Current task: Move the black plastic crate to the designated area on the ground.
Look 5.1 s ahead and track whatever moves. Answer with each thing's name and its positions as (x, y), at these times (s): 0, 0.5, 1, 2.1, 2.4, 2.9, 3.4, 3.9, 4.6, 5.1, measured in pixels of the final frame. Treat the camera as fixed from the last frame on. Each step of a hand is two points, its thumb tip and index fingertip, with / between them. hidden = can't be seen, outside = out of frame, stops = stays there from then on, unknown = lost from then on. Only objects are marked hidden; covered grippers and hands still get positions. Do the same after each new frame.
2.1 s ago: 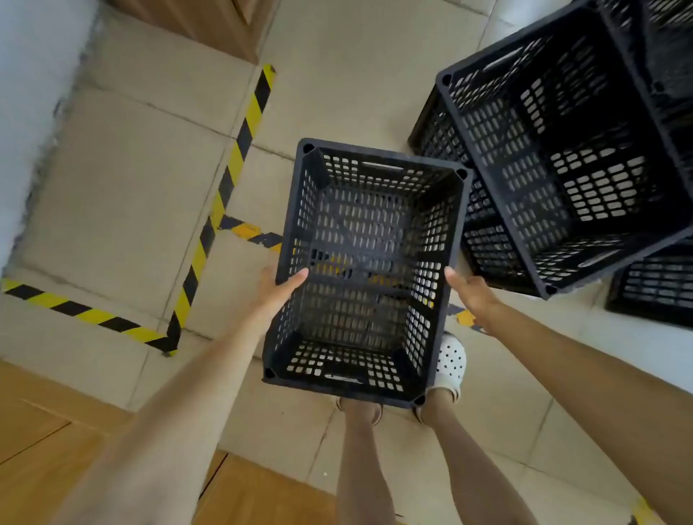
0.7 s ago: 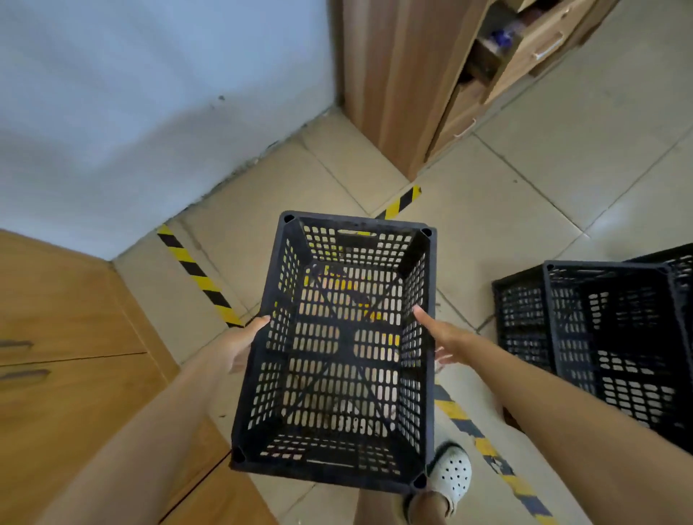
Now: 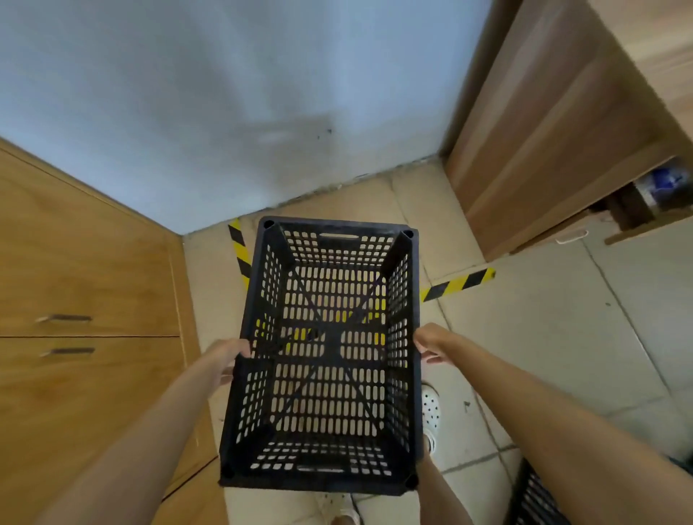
black plastic crate: (327, 352) (371, 280) (351, 211) (341, 211) (340, 207) (349, 254) stops
left hand: (250, 363)/(248, 358) (291, 289)/(292, 289) (282, 228)/(286, 226) (299, 237)/(295, 239) (302, 210)/(290, 207) (329, 133)/(331, 132) outside outside unknown
right hand: (422, 342)/(418, 343) (459, 253)/(456, 258) (422, 193)/(422, 196) (386, 195)/(388, 198) (372, 182)/(383, 173) (360, 118)/(359, 132) outside outside unknown

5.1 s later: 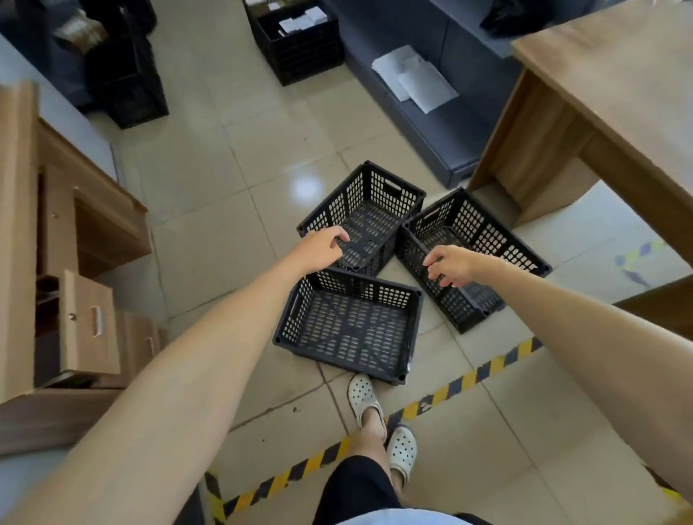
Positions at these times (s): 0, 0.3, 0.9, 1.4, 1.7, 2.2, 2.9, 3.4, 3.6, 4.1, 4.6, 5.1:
black plastic crate with torn label: (349, 323) (349, 323) (349, 323) (349, 323) (349, 323) (349, 324) (365, 350) (350, 355) (334, 351) (261, 430) outside outside
left hand: (336, 251)/(348, 245) (323, 225)/(333, 222) (293, 232)/(295, 229) (337, 296)/(335, 294) (334, 319)/(323, 321) (343, 348)/(324, 361) (331, 372)/(326, 384) (301, 382)/(297, 393) (273, 392)/(273, 400) outside outside outside
right hand: (432, 271)/(424, 268) (409, 201)/(402, 198) (366, 174)/(360, 177) (382, 230)/(383, 235) (370, 258)/(371, 261) (373, 281)/(375, 278) (383, 296)/(382, 297) (374, 284)/(379, 281) (354, 274)/(364, 269) (254, 306)/(270, 293) (135, 475)/(156, 450) outside/(7, 521)

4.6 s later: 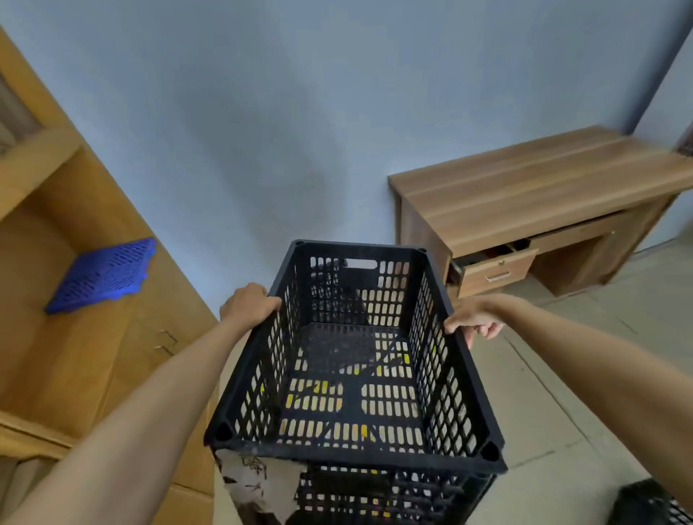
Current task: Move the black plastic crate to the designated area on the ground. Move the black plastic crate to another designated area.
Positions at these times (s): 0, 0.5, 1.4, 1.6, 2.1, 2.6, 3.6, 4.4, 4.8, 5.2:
black plastic crate with torn label: (354, 379) (341, 326) (306, 270) (308, 269) (322, 283) (330, 293) (328, 298) stops
left hand: (278, 305)/(266, 310) (272, 276)/(264, 274) (254, 240)/(244, 243) (258, 240)/(249, 241) (277, 260)/(272, 260) (282, 269)/(278, 270) (280, 273)/(275, 273) (318, 189)/(324, 187) (383, 166)/(396, 163) (478, 201)/(504, 192)
right hand: (450, 330)/(460, 339) (403, 271)/(413, 272) (342, 232)/(348, 232) (340, 231)/(346, 231) (346, 243)/(353, 244) (348, 250)/(356, 251) (346, 252)/(355, 255) (349, 190)/(350, 189) (421, 175)/(424, 169) (537, 234)/(546, 215)

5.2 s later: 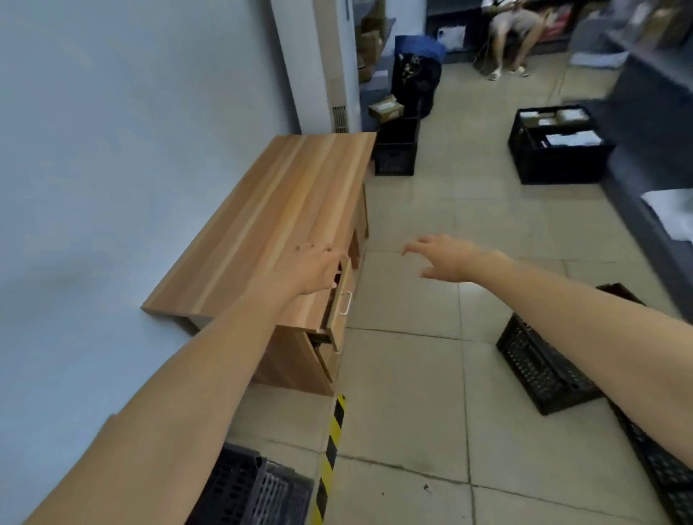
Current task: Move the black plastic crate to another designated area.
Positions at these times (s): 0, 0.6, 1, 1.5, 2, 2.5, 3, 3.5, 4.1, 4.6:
black plastic crate with chipped rim: (552, 363) (552, 363) (552, 363) (552, 363) (552, 363) (552, 363) (549, 375) (539, 380) (540, 350) (555, 281)
left hand: (336, 284)/(346, 254) (629, 272)/(655, 250) (660, 227)/(683, 213) (651, 221)/(667, 211) outside/(692, 229) (624, 263)/(630, 265) (586, 298)/(572, 289) (592, 293)/(568, 303) (586, 257)/(577, 266) (584, 179)/(571, 186)
right hand: (420, 274)/(403, 250) outside outside outside outside outside (656, 344)/(652, 358) (647, 350)/(641, 368) (657, 314)/(655, 330) outside

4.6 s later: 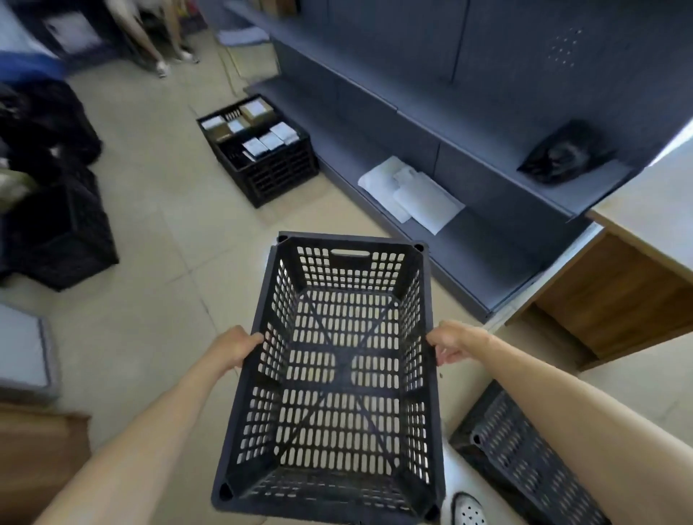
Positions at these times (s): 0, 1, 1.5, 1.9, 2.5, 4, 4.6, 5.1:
black plastic crate with chipped rim: (339, 373) (232, 508) outside hidden hidden hidden hidden hidden
left hand: (262, 336)/(253, 352) outside unknown
right hand: (429, 347)/(427, 353) (262, 370)/(287, 365) outside unknown

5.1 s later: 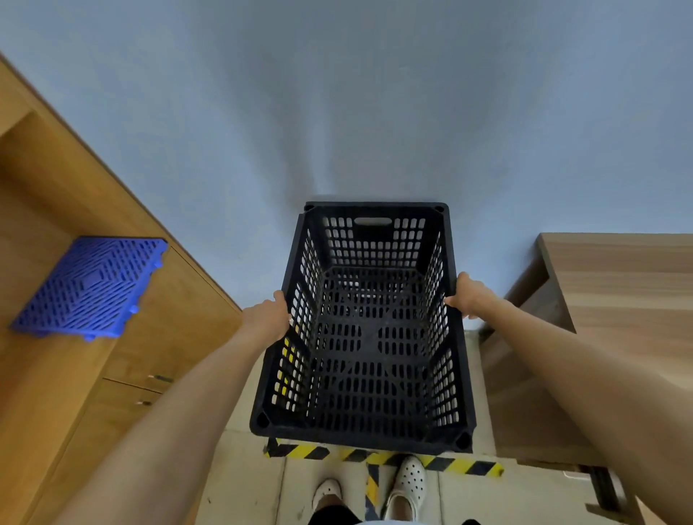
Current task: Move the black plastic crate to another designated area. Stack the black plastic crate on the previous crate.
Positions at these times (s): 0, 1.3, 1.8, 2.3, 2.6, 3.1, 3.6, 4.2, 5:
black plastic crate with chipped rim: (366, 328) (351, 347) (351, 347) (351, 347) (351, 347) hidden hidden hidden hidden
left hand: (286, 311)/(275, 296) (410, 278)/(434, 256) (688, 475)/outside unknown
right hand: (447, 298)/(460, 290) (521, 338)/(522, 330) outside unknown

